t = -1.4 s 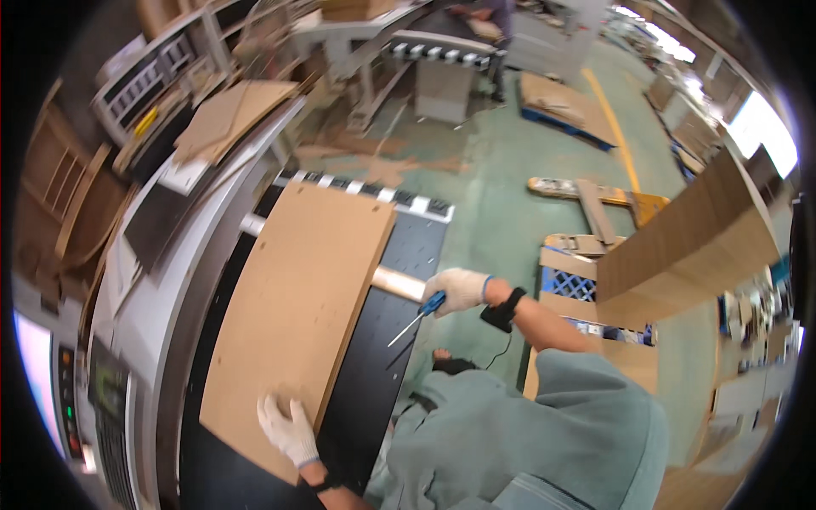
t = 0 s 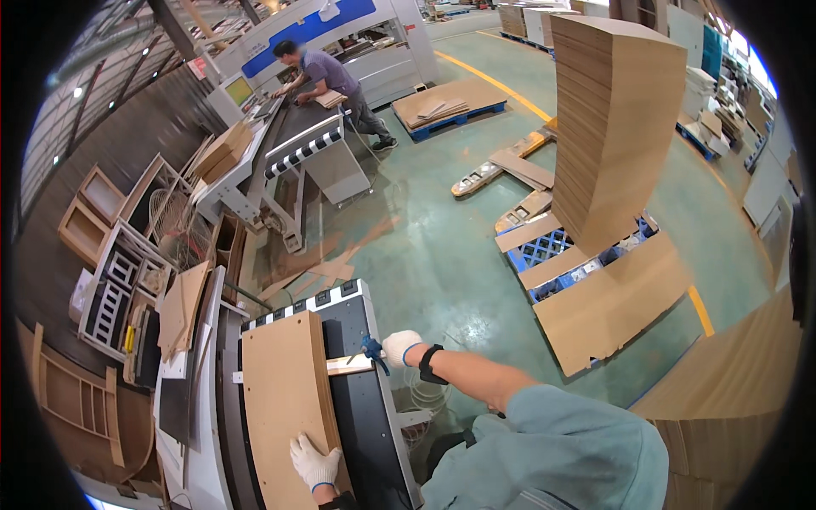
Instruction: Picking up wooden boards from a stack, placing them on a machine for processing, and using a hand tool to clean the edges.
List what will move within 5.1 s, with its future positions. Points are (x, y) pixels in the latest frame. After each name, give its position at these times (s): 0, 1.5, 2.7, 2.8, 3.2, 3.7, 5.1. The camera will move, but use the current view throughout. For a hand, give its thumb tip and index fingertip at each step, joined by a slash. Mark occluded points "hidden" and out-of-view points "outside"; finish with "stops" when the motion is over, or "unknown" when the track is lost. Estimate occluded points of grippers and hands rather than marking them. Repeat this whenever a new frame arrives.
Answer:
left hand: (336, 451)/(299, 436) (340, 402)/(320, 385) (341, 399)/(330, 387) stops
right hand: (386, 356)/(393, 354) (406, 351)/(411, 345) (398, 350)/(407, 347) (397, 350)/(406, 346) (397, 350)/(406, 345) (396, 349)/(405, 344) (402, 345)/(408, 340)

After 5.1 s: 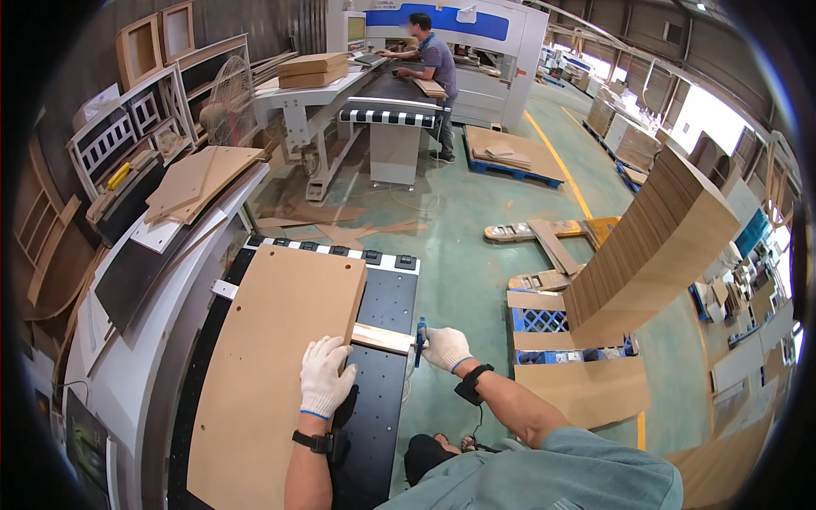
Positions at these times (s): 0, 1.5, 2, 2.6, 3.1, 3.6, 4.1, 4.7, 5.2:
left hand: (353, 367)/(347, 351) (331, 368)/(334, 370) (336, 360)/(335, 361) (329, 354)/(331, 352) (335, 357)/(334, 353) stops

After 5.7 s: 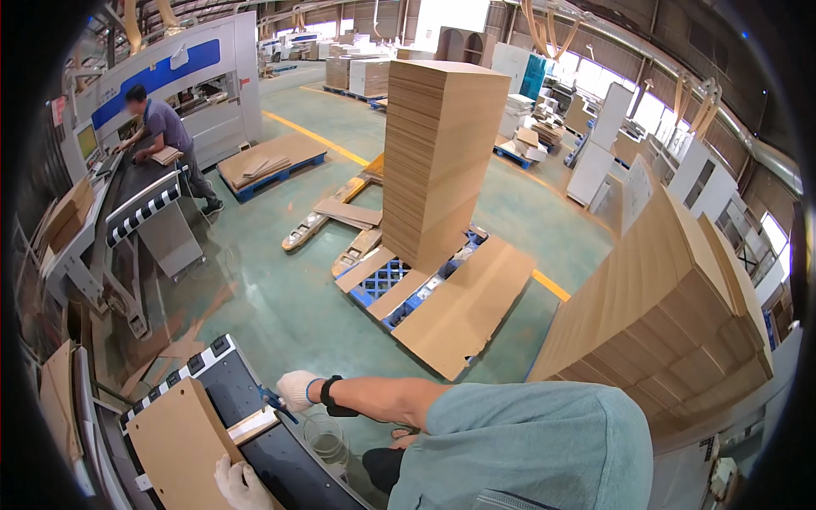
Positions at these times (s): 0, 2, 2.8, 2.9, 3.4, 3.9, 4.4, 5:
left hand: (246, 467)/(240, 463) (257, 470)/(252, 469) outside outside outside outside outside (396, 435)/(383, 435)
right hand: (289, 403)/(293, 400) (447, 399)/(446, 401) (356, 494)/(348, 494) (358, 509)/(349, 509) outside outside (413, 457)/(409, 453) (535, 431)/(539, 445)

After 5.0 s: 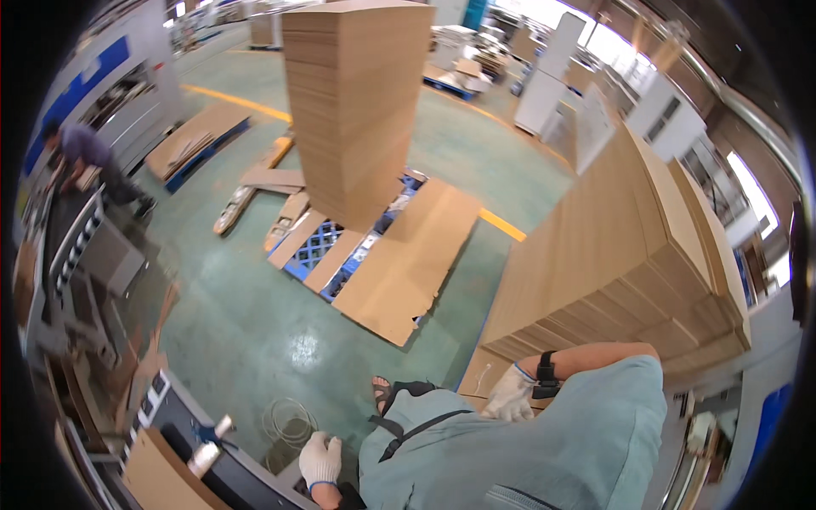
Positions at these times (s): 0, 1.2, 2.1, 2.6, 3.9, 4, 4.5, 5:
left hand: (336, 441)/(326, 439) (258, 355)/(261, 358) (265, 321)/(266, 324) (277, 283)/(275, 288) (304, 299)/(302, 304) (302, 302)/(301, 304) (304, 291)/(290, 293) (303, 305)/(292, 294)
right hand: (480, 421)/(490, 430) (381, 389)/(389, 402) (356, 414)/(357, 422) (320, 427)/(322, 433) (321, 488)/(322, 488) (324, 491)/(325, 490) (317, 477)/(323, 475) (355, 422)/(366, 436)

